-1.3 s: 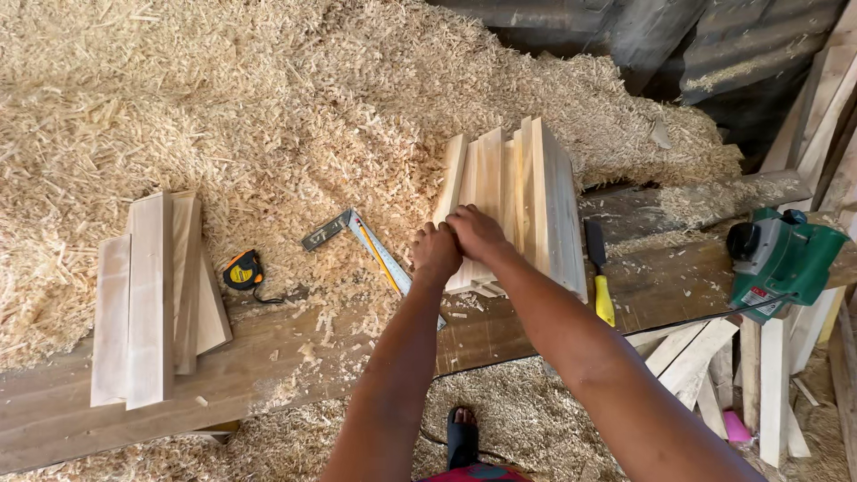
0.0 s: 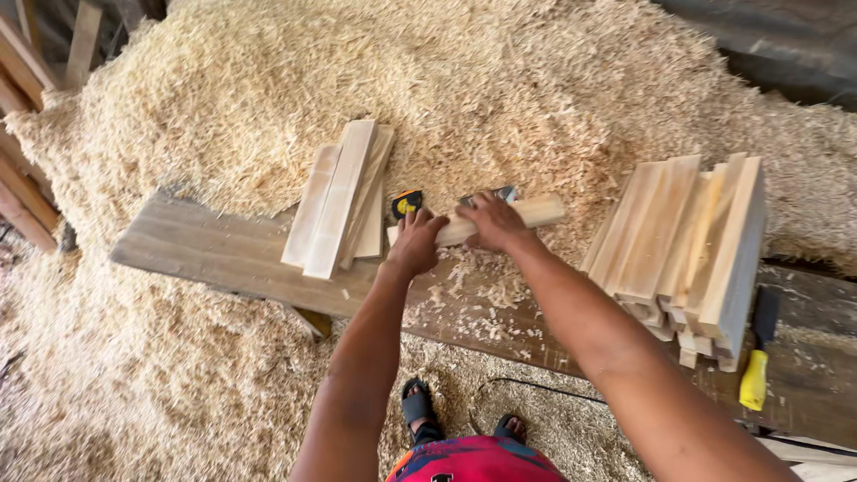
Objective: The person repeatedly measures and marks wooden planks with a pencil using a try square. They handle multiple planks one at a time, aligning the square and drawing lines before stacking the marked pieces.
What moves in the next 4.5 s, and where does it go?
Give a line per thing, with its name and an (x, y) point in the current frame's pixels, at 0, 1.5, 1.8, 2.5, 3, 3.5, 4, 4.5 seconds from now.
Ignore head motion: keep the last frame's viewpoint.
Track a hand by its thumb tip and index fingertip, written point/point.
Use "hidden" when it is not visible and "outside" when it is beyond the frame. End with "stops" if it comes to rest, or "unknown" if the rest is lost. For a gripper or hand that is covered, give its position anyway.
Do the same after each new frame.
pale wooden plank: (477, 222) (421, 287) stops
metal try square: (506, 195) (506, 195) (527, 220) (529, 220) (520, 225) (516, 282) (522, 316) (522, 315)
yellow pencil: (513, 238) (513, 238) (509, 237) (526, 249) (523, 246) (511, 287) (511, 291) (538, 255)
left hand: (433, 249)/(448, 219) (450, 289)/(448, 265) (500, 253)/(499, 237) (482, 218)/(485, 200) (476, 218)/(482, 195) (494, 257)/(479, 235) (498, 274)/(484, 244) (500, 277)/(486, 247)
right hand: (468, 250)/(459, 213) (469, 269)/(478, 259) (504, 257)/(515, 249) (533, 266)/(540, 255) (523, 257)/(529, 259) (511, 296)/(516, 302) (510, 301)/(513, 312) (531, 270)/(535, 279)

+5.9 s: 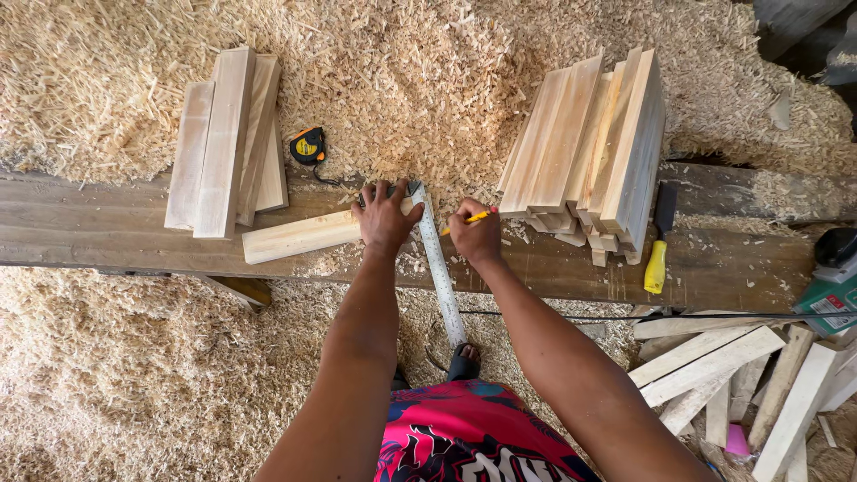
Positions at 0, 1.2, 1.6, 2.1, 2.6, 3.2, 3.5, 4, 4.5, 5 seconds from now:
pale wooden plank: (332, 230) (332, 229) (340, 228) (338, 227) (318, 179) (197, 142) (193, 139) (199, 150) stops
metal try square: (433, 246) (432, 246) (448, 208) (450, 189) stops
yellow pencil: (470, 221) (445, 245) (456, 191) (437, 196) (409, 164) (302, 158) (311, 160) (414, 152) (610, 146) (631, 145)
left hand: (422, 209)/(405, 180) (422, 210)/(404, 180) (410, 233)/(383, 182) (387, 242)/(370, 204) (374, 171)/(346, 149) (263, 119)/(223, 118) (261, 127)/(216, 127) (392, 108)/(366, 88) (590, 132)/(581, 109) (607, 152)/(595, 127)
right hand: (456, 210)/(460, 220) (428, 225)/(440, 229) (451, 198)/(451, 196) (430, 196)/(440, 197) (395, 128)/(401, 129) (277, 115)/(279, 134) (288, 119)/(292, 135) (404, 117)/(402, 129) (614, 121)/(613, 123) (629, 145)/(632, 150)

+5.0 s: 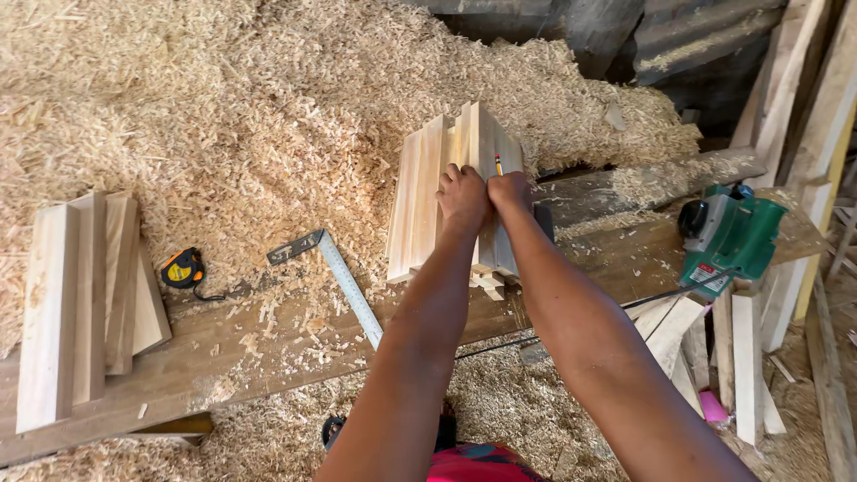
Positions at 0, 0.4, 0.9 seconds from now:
pale wooden plank: (482, 185) (470, 185) (307, 238)
yellow pencil: (501, 181) (496, 200) (381, 221)
left hand: (479, 193)/(463, 174) (470, 186)/(456, 165) (338, 250)/(311, 210)
right hand: (497, 182)/(504, 184) (489, 174)/(492, 176) (360, 198)/(364, 204)

